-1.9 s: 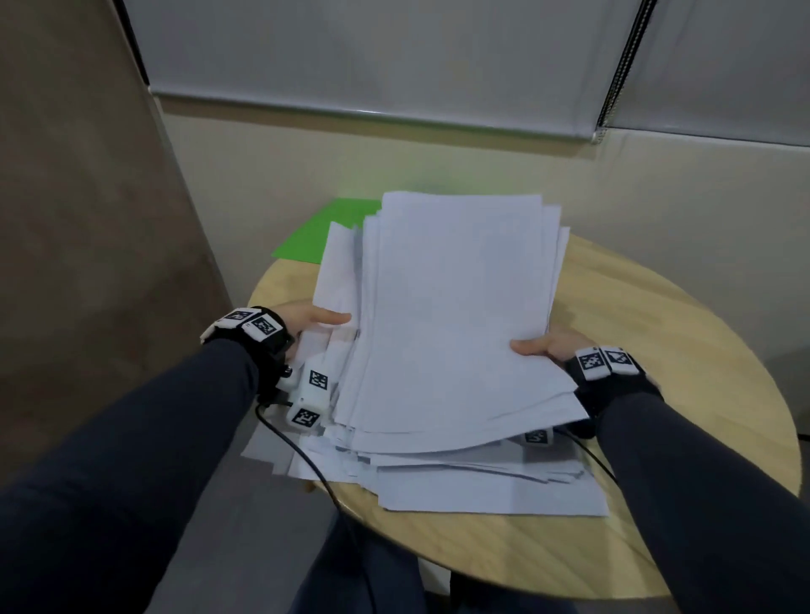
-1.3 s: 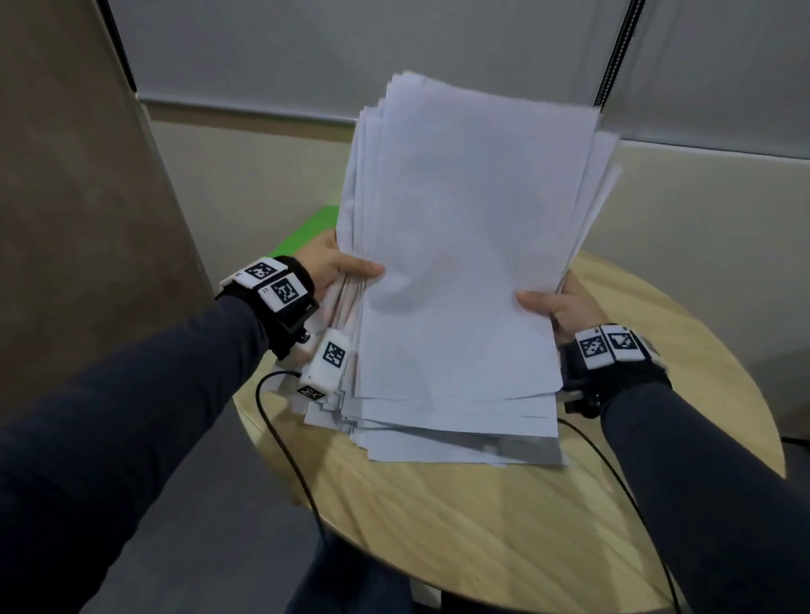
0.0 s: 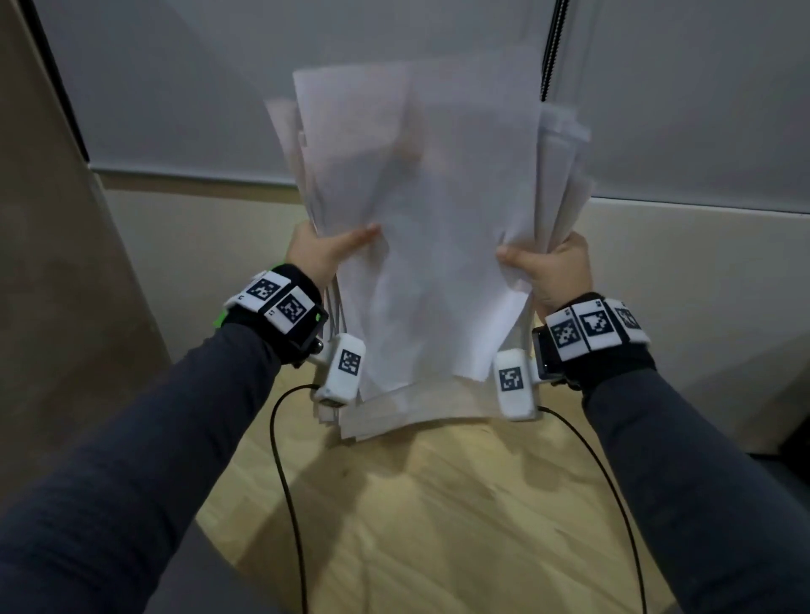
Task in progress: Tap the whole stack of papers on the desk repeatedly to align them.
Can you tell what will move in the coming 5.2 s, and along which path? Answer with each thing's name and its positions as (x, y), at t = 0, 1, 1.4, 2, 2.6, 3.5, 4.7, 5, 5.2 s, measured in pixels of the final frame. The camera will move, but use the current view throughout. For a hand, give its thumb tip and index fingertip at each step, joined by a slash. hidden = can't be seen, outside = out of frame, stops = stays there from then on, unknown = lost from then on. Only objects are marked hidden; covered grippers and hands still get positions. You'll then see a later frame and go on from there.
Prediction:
stack of white papers: (430, 243) (432, 240) (420, 265) (420, 266) (416, 270) (413, 273) (416, 278) (423, 262) (428, 277)
left hand: (382, 228)/(370, 216) (376, 241)/(366, 226) (368, 197)/(343, 169) (364, 252)/(346, 250) (375, 183)/(331, 130) (379, 174)/(335, 143) (363, 260)/(347, 234) (376, 234)/(350, 205) (382, 258)/(342, 217)
right hand: (493, 254)/(507, 237) (482, 258)/(495, 251) (475, 169)/(516, 161) (468, 274)/(484, 272) (472, 189)/(518, 136) (479, 149)/(507, 107) (491, 205)/(512, 205) (474, 244)/(500, 233) (485, 255)/(514, 242)

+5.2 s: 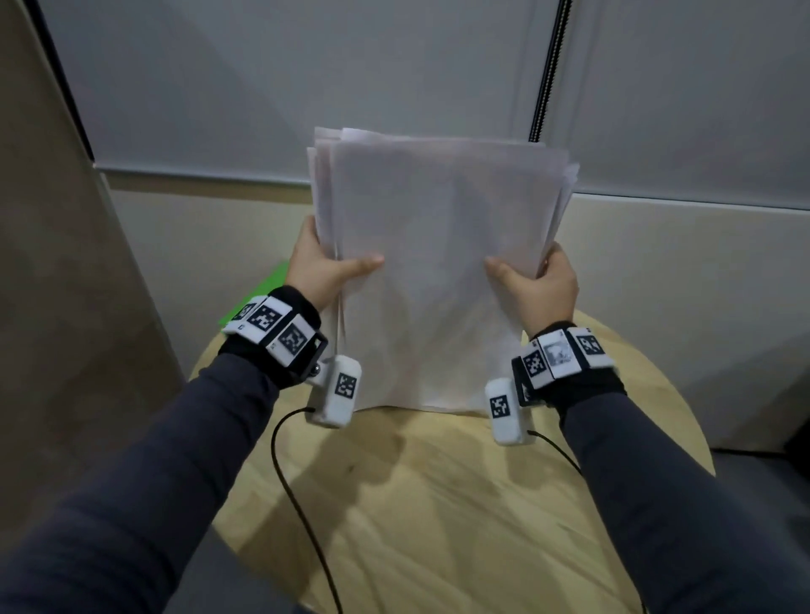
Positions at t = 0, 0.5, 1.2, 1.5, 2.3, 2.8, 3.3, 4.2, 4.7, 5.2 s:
stack of white papers: (433, 276) (429, 282) (443, 276) (446, 287) (421, 344) (429, 304) (412, 325) (435, 303) (441, 243) (437, 294)
left hand: (387, 257)/(347, 217) (382, 265)/(380, 253) (331, 296)/(293, 282) (351, 278)/(341, 269) (333, 319)/(323, 283) (336, 272)/(319, 268) (344, 289)/(342, 282) (392, 278)/(369, 239) (387, 230)/(374, 220) (390, 248)/(354, 212)
right hand: (489, 254)/(519, 241) (475, 209)/(559, 100) (545, 263)/(556, 240) (520, 286)/(536, 282) (504, 336)/(519, 310) (521, 285)/(537, 280) (498, 281)/(579, 198) (487, 261)/(501, 241) (498, 223)/(518, 213) (487, 243)/(527, 224)

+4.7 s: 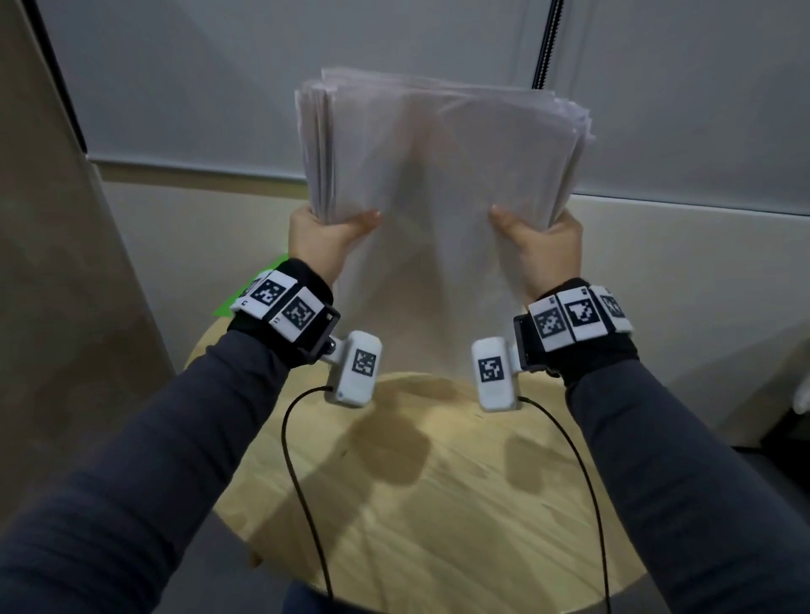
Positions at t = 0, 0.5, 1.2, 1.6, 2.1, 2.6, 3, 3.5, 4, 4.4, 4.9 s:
stack of white papers: (434, 234) (430, 283) (429, 284) (429, 284) (427, 284) (428, 289) (427, 290) (425, 283) (432, 276) (420, 336) (421, 339)
left hand: (382, 221)/(370, 211) (385, 237)/(351, 203) (391, 197)/(360, 144) (380, 179)/(349, 139) (372, 213)/(324, 172) (387, 260)/(367, 239) (382, 265)/(367, 249) (400, 217)/(375, 169) (332, 282)/(330, 263) (327, 342)/(333, 317) (332, 351)/(333, 318)
right hand: (488, 216)/(507, 206) (477, 234)/(516, 217) (493, 196)/(534, 165) (499, 187)/(538, 158) (509, 195)/(546, 172) (481, 239)/(494, 238) (497, 218)/(574, 189) (490, 235)/(497, 228) (532, 276)/(531, 266) (507, 345)/(504, 330) (508, 352)/(506, 333)

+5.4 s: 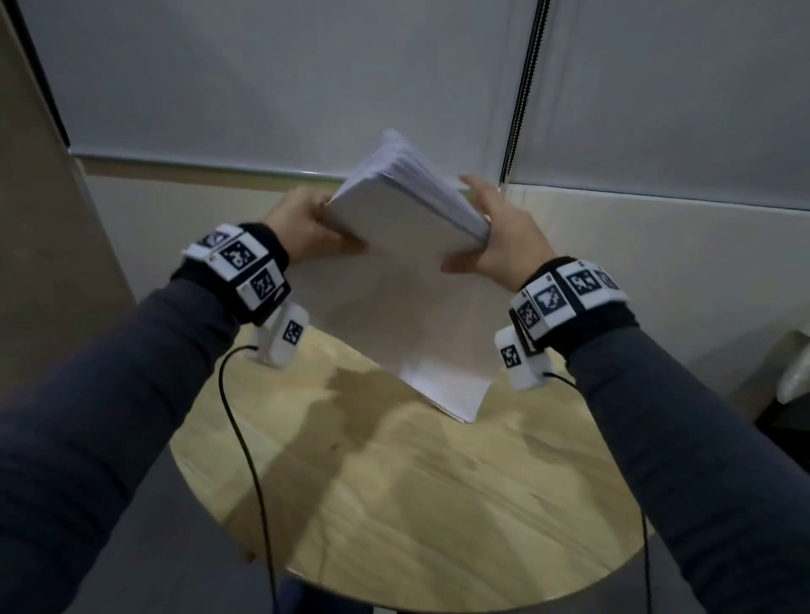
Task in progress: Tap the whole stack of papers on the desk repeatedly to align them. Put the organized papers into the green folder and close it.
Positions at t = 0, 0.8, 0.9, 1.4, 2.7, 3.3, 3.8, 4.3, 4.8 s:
stack of white papers: (399, 279) (418, 283) (417, 283) (413, 277) (419, 276) (421, 274) (411, 187) (405, 193) (426, 223)
green folder: (245, 281) (245, 281) (245, 281) (245, 281) (245, 281) (245, 281) (245, 281) (245, 281) (344, 259)
left hand: (370, 249)/(351, 233) (368, 284)/(356, 256) (362, 286)/(354, 262) (365, 244)/(303, 191) (371, 306)/(364, 290) (367, 321)/(364, 296) (365, 240)/(355, 221) (367, 222)/(354, 210) (334, 241)/(317, 253)
right hand: (439, 266)/(457, 184) (458, 287)/(481, 264) (458, 289)/(472, 270) (464, 259)/(527, 205) (457, 285)/(465, 287) (454, 286)/(465, 290) (458, 291)/(458, 289) (454, 265)/(464, 253) (473, 252)/(476, 239)

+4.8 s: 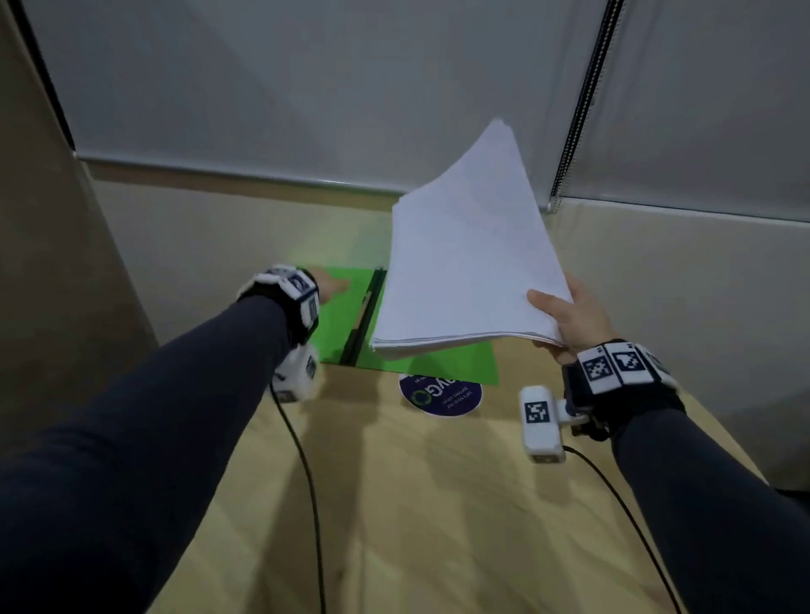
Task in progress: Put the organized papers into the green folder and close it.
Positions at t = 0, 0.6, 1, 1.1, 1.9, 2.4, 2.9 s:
stack of white papers: (468, 253) (456, 304) (433, 362) (434, 364) (449, 384) (441, 378) (350, 364)
green folder: (362, 322) (355, 352) (373, 356) (378, 357) (435, 369) (442, 394) (338, 381)
left hand: (352, 272)/(332, 283) (347, 410)/(344, 380) unknown
right hand: (530, 295)/(533, 276) (510, 335)/(517, 329) (479, 393)/(489, 388) (476, 395)/(487, 393) (475, 409)/(491, 402) (519, 400)/(520, 422) (417, 404)/(415, 396)

